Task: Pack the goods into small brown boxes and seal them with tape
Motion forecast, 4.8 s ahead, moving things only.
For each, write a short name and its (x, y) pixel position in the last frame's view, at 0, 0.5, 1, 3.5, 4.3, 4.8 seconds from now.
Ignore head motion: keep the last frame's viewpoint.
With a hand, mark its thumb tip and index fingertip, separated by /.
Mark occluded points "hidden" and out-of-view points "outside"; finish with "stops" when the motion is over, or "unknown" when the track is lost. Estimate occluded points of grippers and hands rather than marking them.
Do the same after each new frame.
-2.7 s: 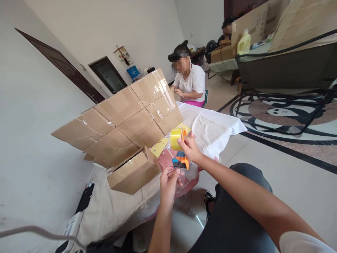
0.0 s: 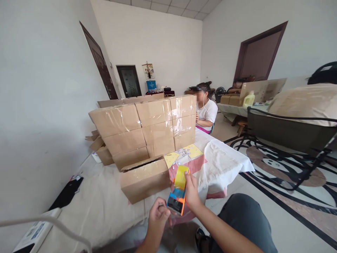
orange and blue tape dispenser with yellow roll: (179, 188) (182, 188) (180, 187) (184, 176) (179, 181) (177, 182)
left hand: (170, 207)/(165, 210) (178, 205)/(171, 207) (177, 206)/(169, 206) (173, 200)/(168, 195) (172, 200)/(168, 195) (171, 201)/(166, 196)
right hand: (185, 171)/(183, 177) (189, 171)/(187, 180) (187, 171)/(185, 178) (190, 165)/(189, 174) (185, 165)/(181, 168) unknown

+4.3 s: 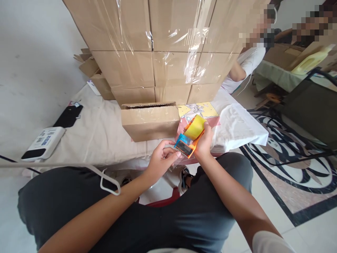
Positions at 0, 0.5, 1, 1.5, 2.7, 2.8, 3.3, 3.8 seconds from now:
orange and blue tape dispenser with yellow roll: (191, 136) (190, 136) (189, 136) (179, 142) (179, 145) stops
left hand: (182, 152)/(175, 146) (181, 153)/(173, 146) (179, 152)/(172, 148) (173, 151)/(163, 151) (175, 164)/(165, 156) stops

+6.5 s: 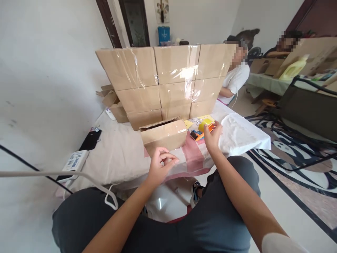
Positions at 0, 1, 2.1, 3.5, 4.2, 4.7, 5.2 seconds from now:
orange and blue tape dispenser with yellow roll: (203, 130) (203, 130) (203, 130) (203, 130) (207, 128) (222, 121) (225, 124)
small long brown box: (164, 136) (164, 136) (164, 136) (160, 137) (156, 136) stops
strip of clear tape: (170, 161) (174, 158) (151, 125) (160, 130) stops
left hand: (177, 159)/(166, 154) (175, 156)/(168, 154) (143, 139)/(142, 134) (157, 143)/(159, 135) (146, 141)/(148, 134) stops
right hand: (204, 125)/(206, 122) (182, 152)/(180, 153) (173, 121)/(174, 124) (167, 117)/(173, 111) (210, 127)/(213, 122) (217, 117)/(222, 112) (200, 123)/(197, 124)

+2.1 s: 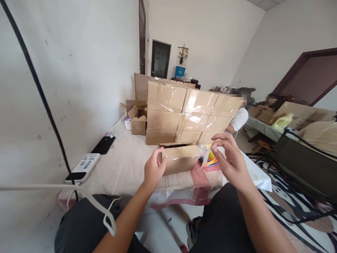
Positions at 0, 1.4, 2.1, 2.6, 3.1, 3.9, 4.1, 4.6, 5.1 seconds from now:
orange and blue tape dispenser with yellow roll: (210, 159) (210, 159) (214, 156) (228, 153) (231, 157) stops
small long brown box: (179, 158) (175, 157) (172, 155) (174, 155) (173, 154) (175, 154) (176, 154) (179, 155) (180, 155)
strip of clear tape: (185, 147) (177, 150) (177, 148) (177, 148) (177, 148) (181, 149) (182, 150) (185, 150) (185, 151)
left hand: (167, 156)/(166, 151) (174, 162)/(177, 155) (165, 158)/(167, 151) (166, 157)/(168, 150) (165, 159)/(168, 151) (166, 158)/(167, 150) (167, 158)/(168, 150) (168, 159)/(168, 150) (170, 159)/(169, 151)
right hand: (211, 149)/(209, 151) (183, 140)/(188, 135) (218, 156)/(220, 152) (225, 149)/(229, 145) (208, 151)/(205, 151) (190, 155)/(190, 157) (189, 157)/(188, 158) (191, 160)/(188, 158) (191, 167)/(189, 152)

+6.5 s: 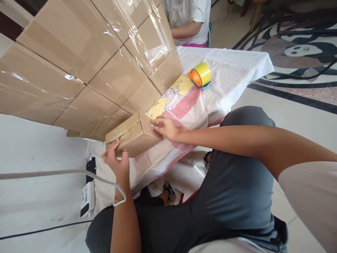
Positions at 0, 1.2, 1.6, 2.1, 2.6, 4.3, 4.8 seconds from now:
small long brown box: (134, 136) (132, 135) (130, 135) (123, 142) (126, 141) (217, 1) (191, 35)
strip of clear tape: (131, 129) (130, 129) (130, 128) (126, 132) (128, 131) hidden hidden
right hand: (153, 127)/(151, 123) (153, 127)/(152, 127) (152, 128)/(151, 127) (151, 128)/(152, 127) (153, 126)/(153, 125) (232, 46)/outside (213, 56)/(231, 17)

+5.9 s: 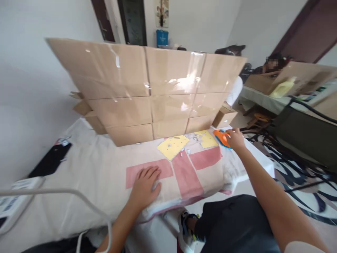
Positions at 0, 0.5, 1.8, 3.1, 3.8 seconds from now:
orange and blue tape dispenser with yellow roll: (223, 138) (233, 138) stops
small brown box with raised flaps: (77, 96) (77, 96) (77, 96) (48, 112) (53, 110)
left hand: (159, 182)/(162, 171) (129, 159)/(133, 155) (81, 146)/(81, 144) (85, 125)/(67, 124) (73, 123)/(53, 121)

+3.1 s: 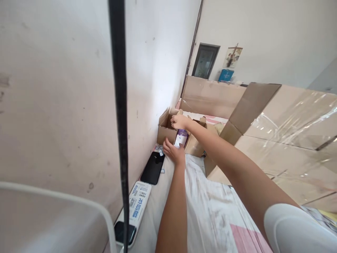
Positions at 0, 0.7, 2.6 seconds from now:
left hand: (180, 145)/(167, 138) (172, 139)/(158, 132) unknown
right hand: (174, 124)/(173, 123) (180, 135)/(183, 127) (179, 137)/(183, 130)

